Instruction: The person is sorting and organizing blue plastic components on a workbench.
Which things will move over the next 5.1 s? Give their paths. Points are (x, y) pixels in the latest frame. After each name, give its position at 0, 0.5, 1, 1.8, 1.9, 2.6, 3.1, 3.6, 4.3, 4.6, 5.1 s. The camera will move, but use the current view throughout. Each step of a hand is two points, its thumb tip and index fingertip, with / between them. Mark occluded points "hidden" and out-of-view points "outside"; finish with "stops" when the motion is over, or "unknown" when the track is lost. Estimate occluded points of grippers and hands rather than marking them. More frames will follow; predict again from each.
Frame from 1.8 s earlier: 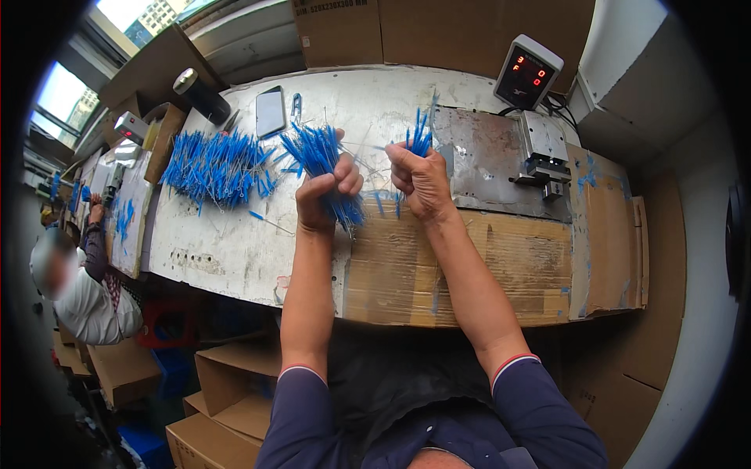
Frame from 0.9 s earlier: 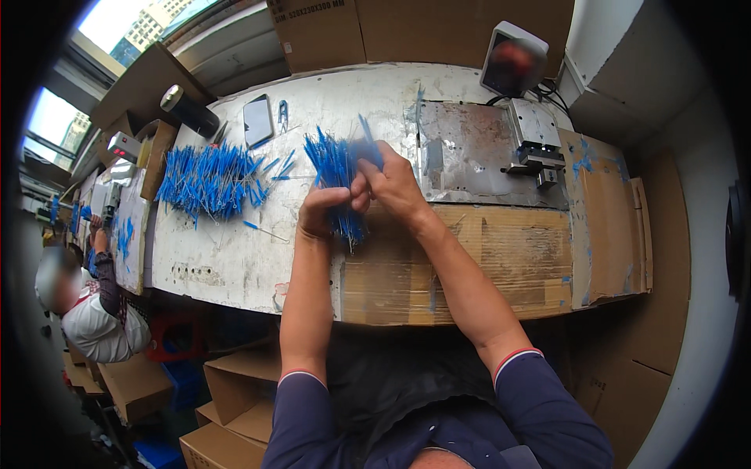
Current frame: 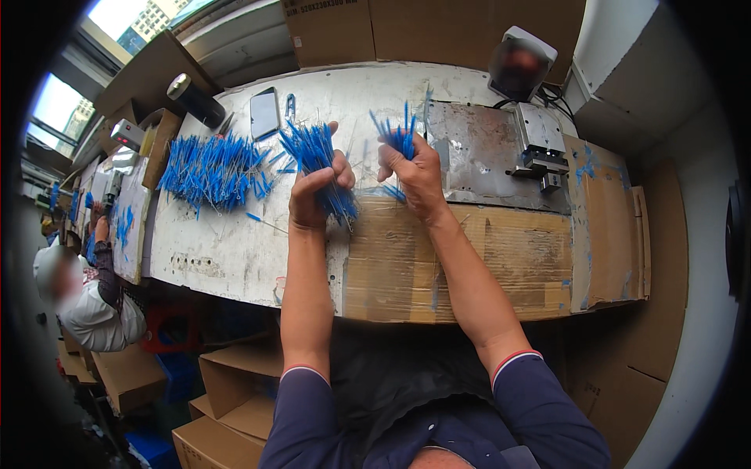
large bundle of blue-tipped metal pins: (319, 169) (315, 167) (316, 163) (328, 160) (342, 168) (340, 164) (344, 164) (323, 159) (322, 159) (320, 157) (297, 161)
small bundle of blue-tipped metal pins: (399, 144) (406, 144) (400, 152) (446, 131) (438, 130) (440, 120) (396, 152) (478, 129) (455, 143) (440, 166) (414, 148)
left hand: (327, 174)/(334, 128) (322, 169)/(325, 125) (322, 164)/(325, 125) (337, 169)/(343, 126) (353, 175)/(358, 130) (356, 169)/(359, 139) (359, 169)/(359, 140) (337, 155)/(331, 124) (335, 155)/(328, 126) (333, 154)/(326, 125) (301, 152)/(292, 128)
right hand: (383, 145)/(382, 141) (385, 147)/(385, 138) (379, 158)/(376, 157) (435, 125)/(432, 113) (424, 126)/(422, 111) (414, 124)/(402, 117) (383, 160)/(377, 150) (470, 140)/(478, 130) (455, 152)/(449, 144) (444, 167)/(439, 165) (425, 152)/(421, 147)

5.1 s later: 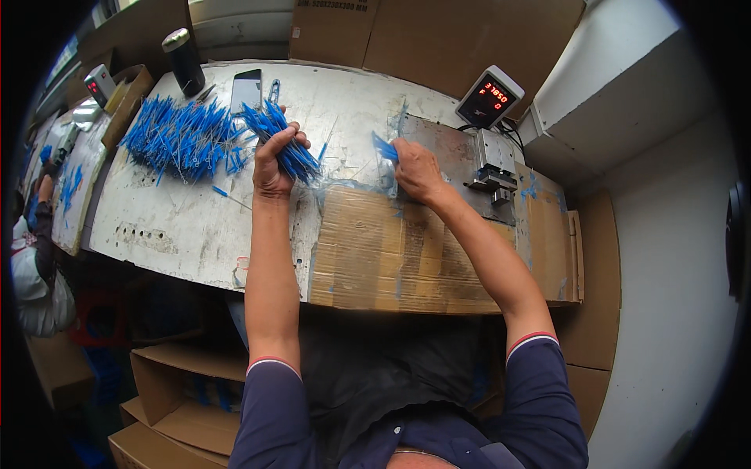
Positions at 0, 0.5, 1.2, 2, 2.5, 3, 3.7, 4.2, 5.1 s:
large bundle of blue-tipped metal pins: (283, 141) (284, 142) (279, 141) (272, 142) (269, 143) (273, 143) (316, 151) (365, 193) (349, 175)
small bundle of blue-tipped metal pins: (388, 151) (376, 141) (328, 142) (330, 141) (318, 155) (392, 139) (394, 151) (392, 148) (453, 152)
left hand: (292, 131)/(285, 108) (295, 132)/(286, 110) (288, 131)/(280, 110) (278, 130)/(271, 111) (272, 130)/(266, 113) (279, 131)/(270, 112) (330, 155)/(332, 121) (366, 223)/(382, 200) (364, 193)/(375, 165)
right hand: (398, 156)/(395, 152) (378, 154)/(383, 151) (339, 147)/(330, 144) (342, 141)/(335, 138) (334, 155)/(329, 153) (372, 139)/(370, 134) (370, 149)/(369, 149) (383, 142)/(363, 149) (438, 138)/(435, 140)

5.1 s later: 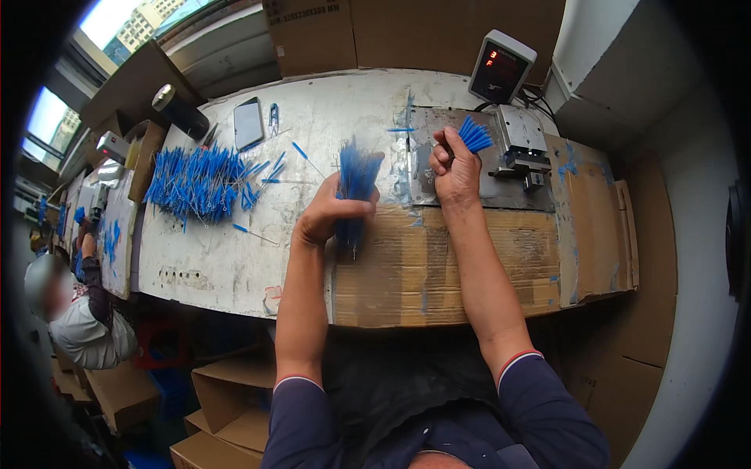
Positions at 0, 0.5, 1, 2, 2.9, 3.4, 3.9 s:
large bundle of blue-tipped metal pins: (353, 193) (336, 181) (357, 198) (397, 223) (355, 179) stops
small bundle of blue-tipped metal pins: (468, 141) (388, 164) (415, 149) (397, 153) (393, 164) (416, 153) (403, 158)
left hand: (369, 211)/(382, 175) (349, 181)/(352, 151) (371, 213)/(384, 171) (397, 254)/(418, 230) (365, 182)/(372, 157) (375, 185)/(379, 163) (376, 181)/(376, 156)
right hand: (448, 129)/(446, 131) (374, 176)/(373, 178) (404, 167)/(398, 159) (379, 162)/(377, 167) (371, 171)/(373, 171) (392, 159)/(394, 160) (381, 165)/(382, 163)

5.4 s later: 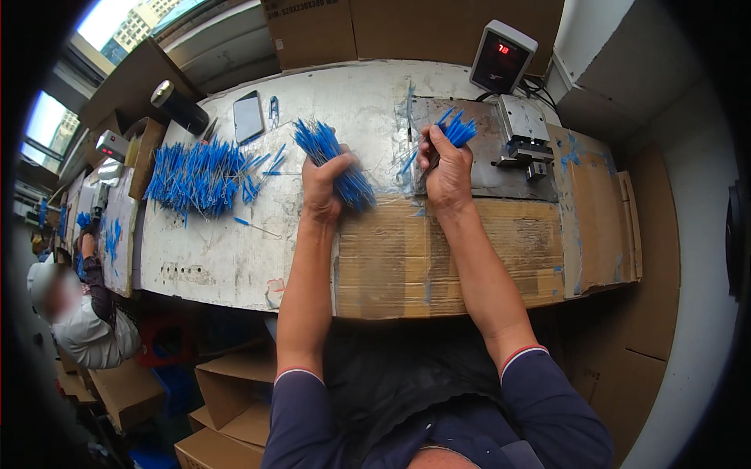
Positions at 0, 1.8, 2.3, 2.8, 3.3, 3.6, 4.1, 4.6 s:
large bundle of blue-tipped metal pins: (334, 164) (305, 161) (301, 165) (298, 168) (313, 171) (293, 166) (333, 169) (353, 178)
small bundle of blue-tipped metal pins: (452, 136) (423, 141) (362, 155) (405, 138) (356, 189) (369, 173) (406, 146) (397, 147)
left hand: (350, 157)/(336, 133) (328, 156)/(311, 125) unknown
right hand: (433, 127)/(432, 128) (397, 148)/(396, 135) (372, 165)/(378, 160) (380, 155)/(380, 149) (358, 191)/(348, 180) (373, 174)/(367, 171) (381, 156)/(380, 151) (374, 156)/(376, 154)

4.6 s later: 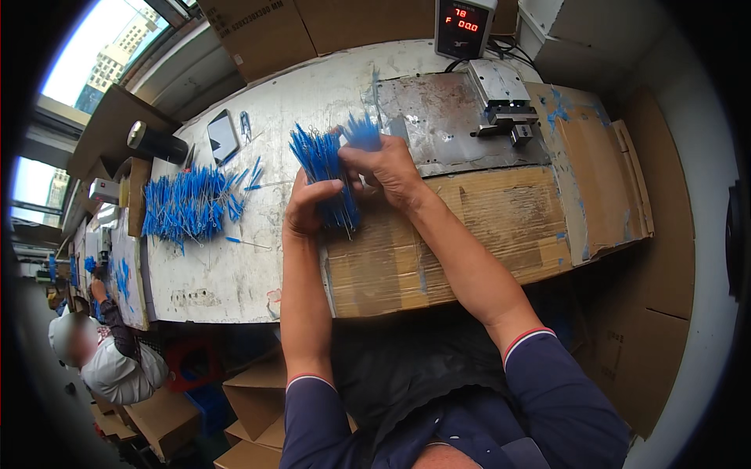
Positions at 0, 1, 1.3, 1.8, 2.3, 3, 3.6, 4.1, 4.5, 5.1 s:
small bundle of blue-tipped metal pins: (364, 138) (362, 139) (375, 133) (392, 124) (397, 119) (403, 122) (393, 130) (365, 157) (376, 147) (383, 130)
left hand: (337, 185)/(340, 141) (334, 188)/(343, 143) (334, 190)/(347, 144) (339, 178)/(340, 140) (341, 178)/(342, 141) (356, 186)/(358, 161) (347, 179)/(348, 149) (347, 182)/(352, 163) (331, 186)/(335, 153) (346, 191)/(355, 164)
right hand: (341, 153)/(344, 149) (343, 157)/(340, 148) (354, 146)/(351, 143) (374, 126)/(370, 128) (385, 116)/(385, 123) (376, 125)/(379, 127) (382, 127)/(381, 119) (368, 151)/(352, 141) (373, 140)/(366, 134) (354, 140)/(355, 138)

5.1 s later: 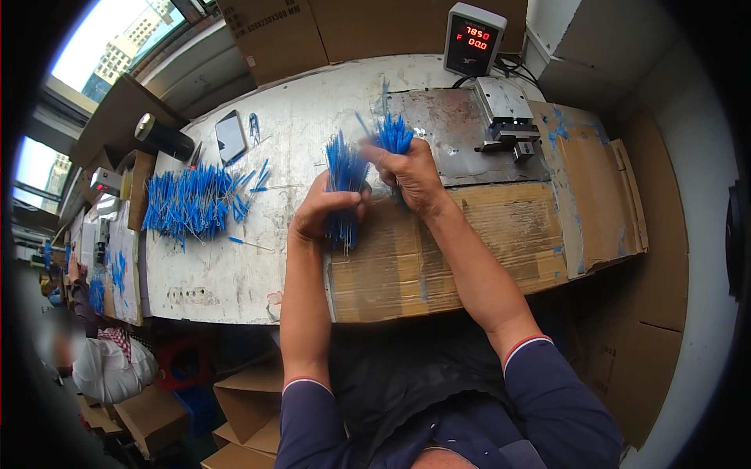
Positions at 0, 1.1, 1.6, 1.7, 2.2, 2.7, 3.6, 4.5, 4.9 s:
large bundle of blue-tipped metal pins: (344, 190) (348, 187) (348, 185) (347, 185) (347, 184) (359, 186) (352, 182) (351, 184) (329, 174)
small bundle of blue-tipped metal pins: (394, 141) (420, 132) (422, 133) (422, 133) (421, 132) (449, 135) (425, 130) (438, 123) (436, 131)
left hand: (355, 198)/(364, 172) (369, 191)/(365, 160) (367, 189)/(363, 159) (367, 188)/(361, 163) (366, 187)/(363, 165) (379, 187)/(375, 164) (372, 182)/(364, 166) (370, 187)/(365, 160) (347, 165)/(344, 151)
right hand: (366, 149)/(367, 147) (394, 128)/(395, 135) (406, 126)/(397, 137) (406, 123)/(395, 134) (404, 124)/(394, 130) (441, 115)/(428, 117) (405, 121)/(405, 127) (411, 118)/(413, 124) (413, 121)/(414, 126)

